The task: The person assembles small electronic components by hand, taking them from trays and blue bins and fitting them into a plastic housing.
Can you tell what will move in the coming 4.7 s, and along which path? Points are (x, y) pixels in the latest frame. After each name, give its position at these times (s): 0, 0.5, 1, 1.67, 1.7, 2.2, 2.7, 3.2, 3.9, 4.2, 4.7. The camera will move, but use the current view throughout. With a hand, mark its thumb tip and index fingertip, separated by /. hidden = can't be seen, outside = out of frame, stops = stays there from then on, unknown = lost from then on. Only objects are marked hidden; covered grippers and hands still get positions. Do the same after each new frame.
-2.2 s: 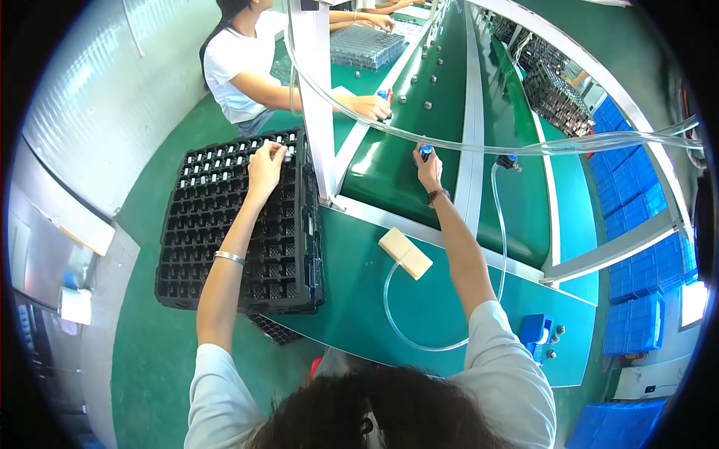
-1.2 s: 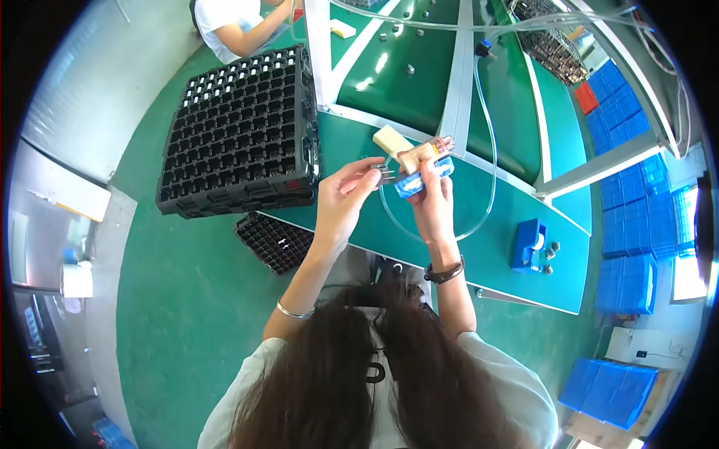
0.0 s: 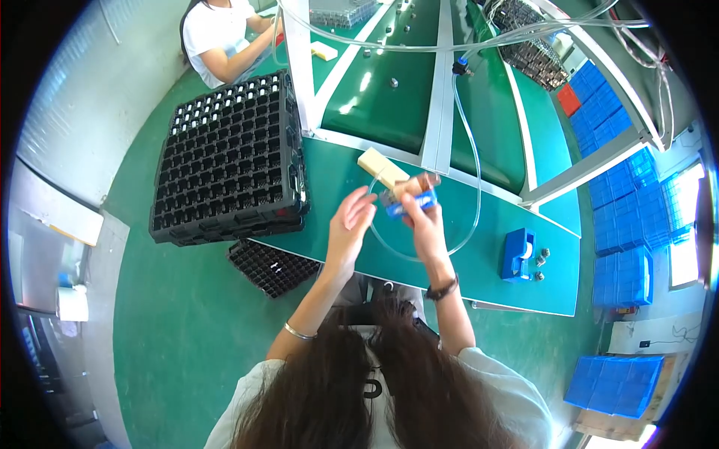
handheld tester with blue battery: (410, 195) (400, 158) (392, 154) (394, 159) (394, 158) (393, 159) (397, 163) (410, 97) (405, 87) (408, 90) (397, 194)
small metal component with pins: (385, 198) hidden hidden hidden hidden hidden hidden hidden hidden hidden (404, 78)
small metal component with pins: hidden hidden hidden hidden hidden hidden hidden (231, 126) (281, 238) (303, 222) (366, 195)
left hand: (372, 207)/(369, 193) (334, 229)/(347, 225) unknown
right hand: (405, 194)/(401, 186) (386, 163)/(398, 161) (379, 160)/(392, 157) (380, 164)/(395, 163) (379, 164)/(395, 164) (381, 165)/(396, 165) (384, 167)/(396, 165) (396, 101)/(407, 104) (395, 87)/(406, 89) (404, 86)/(404, 96) (395, 189)/(381, 183)

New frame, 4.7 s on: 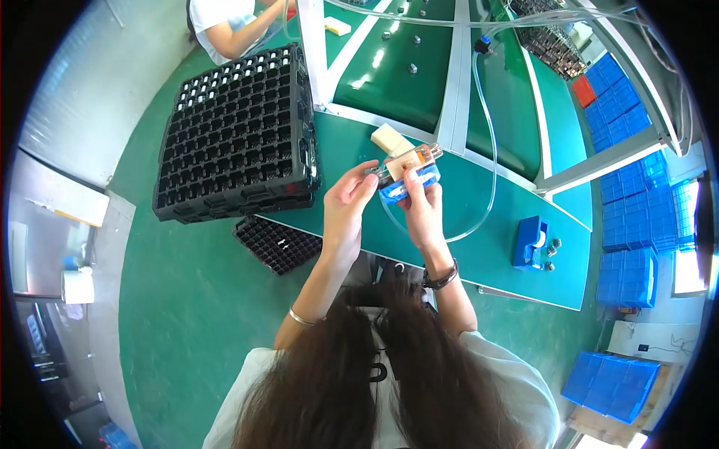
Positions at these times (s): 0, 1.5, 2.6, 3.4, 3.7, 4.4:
handheld tester with blue battery: (410, 175) (413, 139) (404, 135) (402, 129) (405, 109) (411, 69)
small metal component with pins: hidden hidden (207, 98) (340, 234) (353, 210) (353, 200)
left hand: (373, 178)/(375, 163) (205, 98)/(197, 97) (196, 95)/(205, 89) (325, 228)/(343, 216) (344, 214)/(354, 198) (350, 207)/(354, 189)
right hand: (408, 170)/(394, 163) (398, 144)/(410, 137) (391, 141)/(405, 137) (390, 133)/(404, 131) (393, 113)/(403, 117) (401, 70)/(412, 71)

